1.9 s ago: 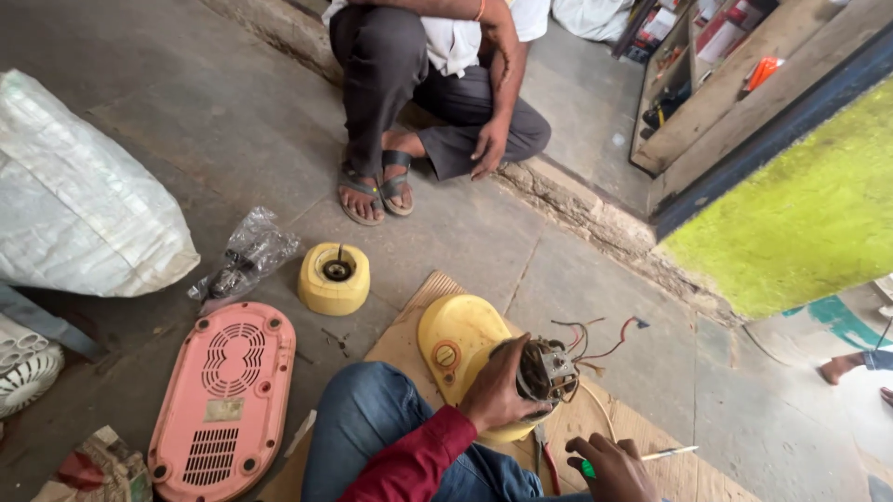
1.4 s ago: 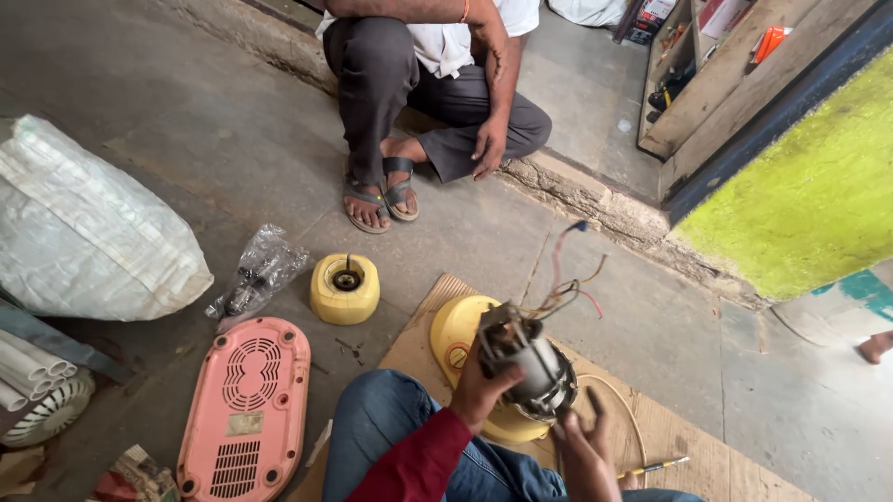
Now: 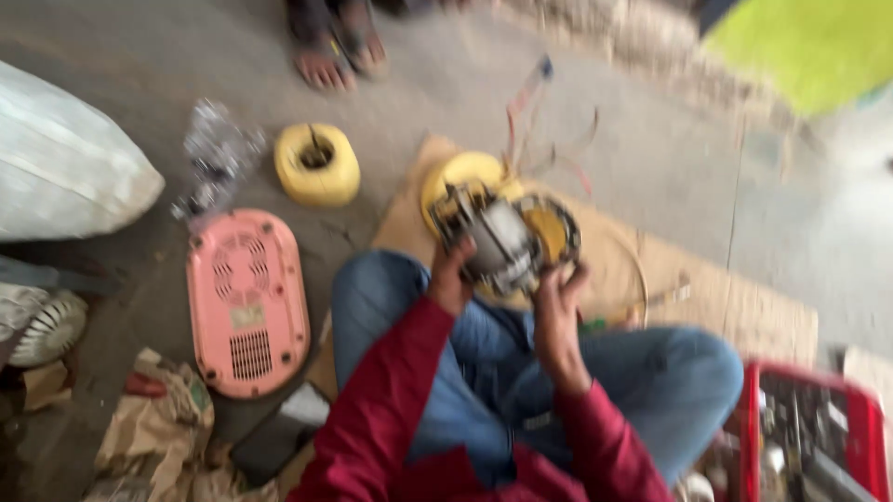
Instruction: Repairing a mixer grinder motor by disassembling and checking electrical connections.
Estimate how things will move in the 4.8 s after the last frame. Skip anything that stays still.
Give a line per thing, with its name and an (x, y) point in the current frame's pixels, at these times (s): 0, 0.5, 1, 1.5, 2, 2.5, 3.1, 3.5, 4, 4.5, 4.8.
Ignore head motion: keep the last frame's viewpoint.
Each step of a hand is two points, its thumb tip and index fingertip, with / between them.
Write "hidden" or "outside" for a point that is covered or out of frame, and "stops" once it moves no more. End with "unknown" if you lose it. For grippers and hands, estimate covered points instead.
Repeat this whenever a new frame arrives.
grey electric motor with wires: (488, 240) (457, 218) (448, 214) (431, 222) (440, 216) (423, 224) (450, 231) (446, 229) (454, 234) stops
red-handled pliers: (571, 321) (571, 321) (587, 279) (512, 283) (531, 269) (548, 316) (575, 315) (588, 315) stops
left hand: (468, 246)/(467, 231) (420, 218)/(447, 200) (406, 214)/(446, 199) (395, 219)/(436, 200) (399, 219)/(439, 201) (387, 227)/(424, 204) (426, 237)/(436, 216) (419, 235)/(436, 220) (427, 238)/(441, 220) (426, 241)/(435, 225) (431, 240)/(444, 220)
right hand: (545, 287)/(545, 263) (575, 290)/(594, 265) (575, 287)/(579, 295) (499, 301)/(502, 302) (498, 280)/(503, 288) (546, 322)/(559, 318) (571, 303)/(580, 292) (491, 292)/(504, 278) (497, 282)/(494, 292) (493, 293)/(501, 283) (497, 285)/(499, 279)

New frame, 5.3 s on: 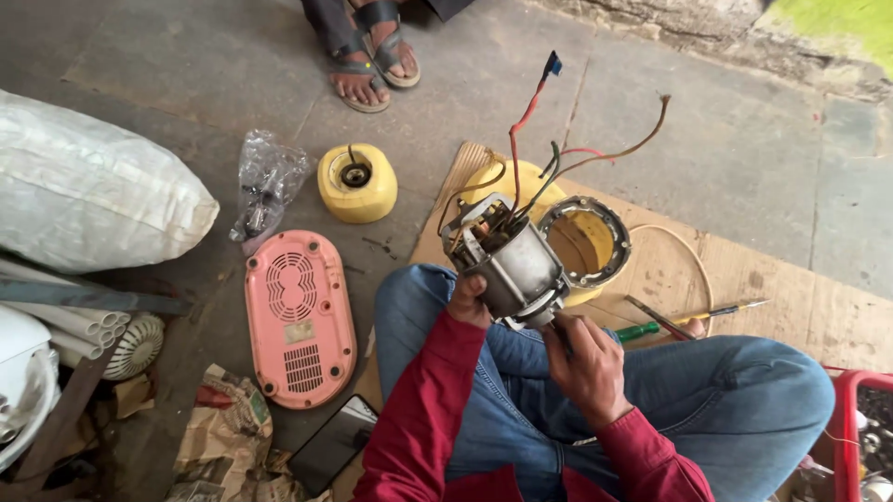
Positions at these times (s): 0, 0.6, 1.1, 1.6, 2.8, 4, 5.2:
grey electric motor with wires: (508, 262) (511, 275) (507, 310) (509, 314) (507, 302) (501, 285) (499, 285)
left hand: (481, 279)/(490, 243) (479, 294)/(497, 251) (465, 281)/(524, 256) (467, 285)/(521, 260) (461, 329)/(504, 250) (460, 305)/(514, 256) (465, 306)/(504, 262)
right hand: (559, 319)/(551, 333) (549, 345)/(540, 354) (545, 375)/(550, 365) (545, 363)/(551, 389) (561, 356)/(538, 364) (553, 346)/(539, 351) (537, 347)/(543, 340)

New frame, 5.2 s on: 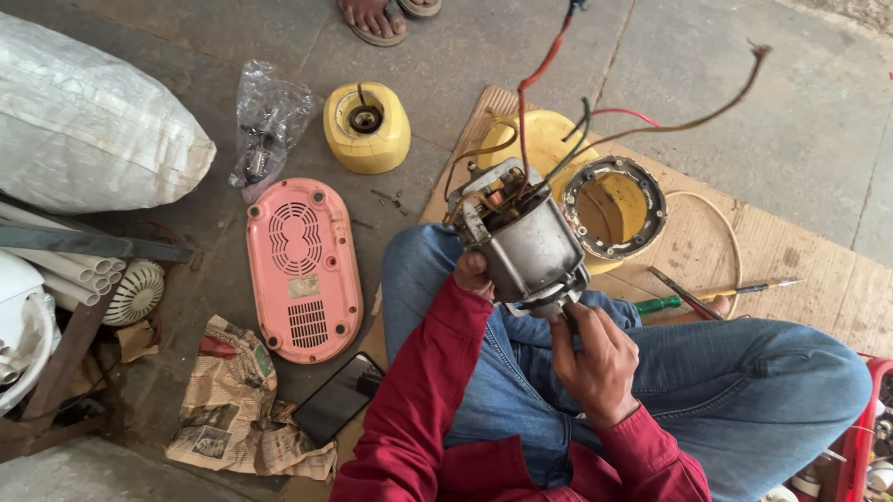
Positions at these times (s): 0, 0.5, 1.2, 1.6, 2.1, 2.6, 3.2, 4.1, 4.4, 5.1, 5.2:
grey electric motor with wires: (519, 240) (525, 241) (530, 255) (518, 255) (510, 275) (565, 248) (581, 245) (539, 238) (535, 255) (528, 262) (529, 267)
left hand: (479, 261)/(524, 213) (483, 263)/(520, 224) (487, 282)/(520, 205) (476, 281)/(534, 200) (461, 260)/(529, 213) (562, 289)/(549, 204) (578, 303)/(552, 204) (522, 267)/(526, 203) (507, 282)/(523, 216) (485, 295)/(513, 225) (483, 299)/(513, 225)
right hand: (557, 312)/(565, 304) (564, 313)/(559, 321) (580, 322)/(543, 328) (565, 323)/(548, 335) (546, 343)/(548, 335) (582, 304)/(569, 327) (571, 306)/(574, 289) (568, 303)/(569, 301) (586, 312)/(558, 314) (571, 320)/(552, 342) (569, 326)/(548, 332)

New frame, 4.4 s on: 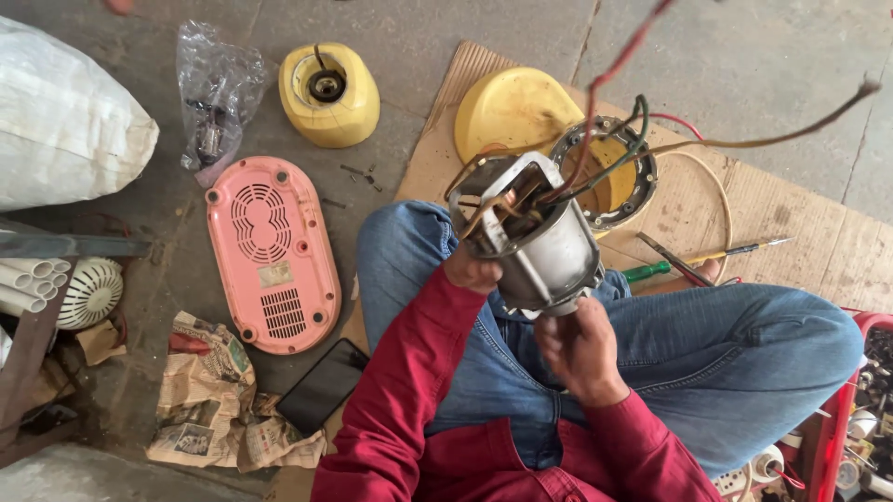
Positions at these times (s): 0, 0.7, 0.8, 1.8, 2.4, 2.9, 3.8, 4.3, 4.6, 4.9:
grey electric motor with wires: (527, 237) (521, 246) (522, 251) (527, 235) (534, 240) (534, 222) (535, 219) (533, 220) (535, 220) (536, 228)
left hand: (499, 268)/(513, 196) (477, 285)/(503, 208) (476, 289)/(504, 209) (492, 265)/(512, 196) (521, 282)/(537, 193) (528, 277)/(527, 171) (522, 270)/(525, 171) (546, 277)/(522, 176) (546, 272)/(522, 177) (540, 274)/(521, 187)
right hand: (583, 294)/(554, 297) (568, 303)/(550, 328) (566, 311)/(545, 318) (567, 292)/(543, 293) (557, 284)/(573, 233) (527, 273)/(560, 199) (502, 272)/(546, 196) (503, 272)/(553, 195) (510, 269)/(555, 197) (514, 272)/(554, 208)

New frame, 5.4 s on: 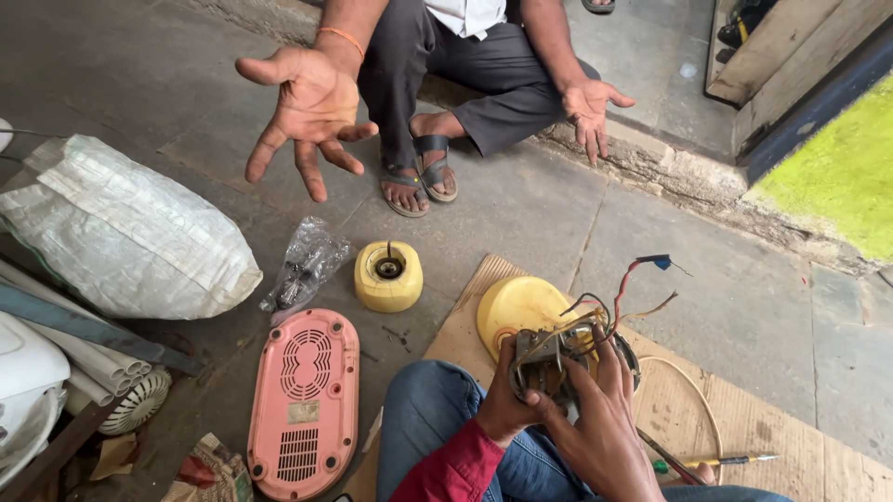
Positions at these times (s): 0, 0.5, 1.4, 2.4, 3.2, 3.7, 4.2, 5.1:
grey electric motor with wires: (550, 370) (549, 373) (522, 359) (520, 356) (517, 355) (526, 357) (527, 377) (572, 340)
left hand: (562, 408)/(535, 340) (564, 410)/(535, 341) (499, 361)/(520, 341) (491, 355)/(512, 334) (489, 356)/(514, 336) (498, 362)/(524, 336) (490, 392)/(513, 341) (584, 374)/(539, 297)
right hand: (531, 398)/(561, 353) (537, 395)/(564, 356) (640, 404)/(648, 375) (651, 421)/(640, 400) (560, 424)/(572, 409) (573, 423)/(554, 441) (556, 441)/(572, 439) (606, 438)/(587, 444)

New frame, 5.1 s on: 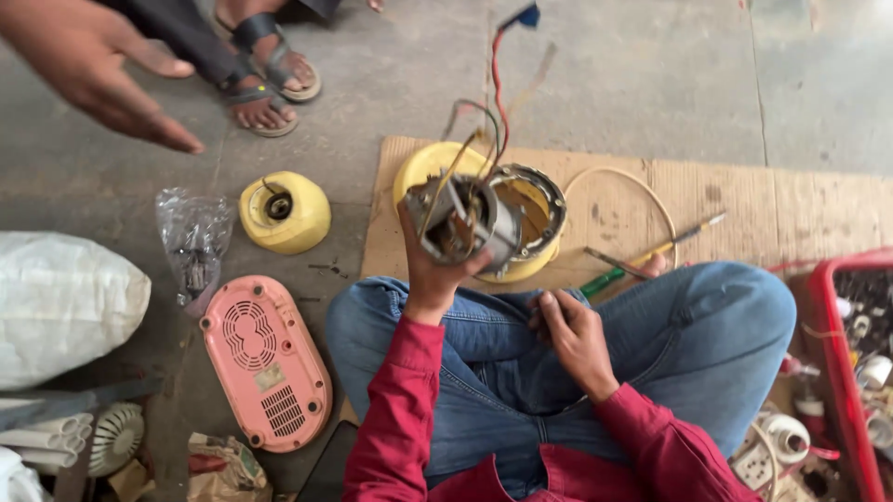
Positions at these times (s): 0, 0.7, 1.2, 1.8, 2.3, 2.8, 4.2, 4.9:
grey electric motor with wires: (463, 223) (529, 183) (516, 190) (489, 211) stops
left hand: (488, 254)/(418, 189) (559, 208)/(496, 156) (530, 227)/(467, 159) (254, 317)/(231, 310) (281, 300)/(265, 289) (314, 281)/(308, 279) (331, 282)/(332, 282) (298, 239)/(292, 236)
right hand: (546, 296)/(532, 308) (536, 301)/(528, 300) (520, 305)/(512, 304) (512, 306)/(509, 305) (514, 308)/(514, 299) (515, 309)/(515, 298) (527, 305)/(530, 290) (501, 332)/(511, 312)

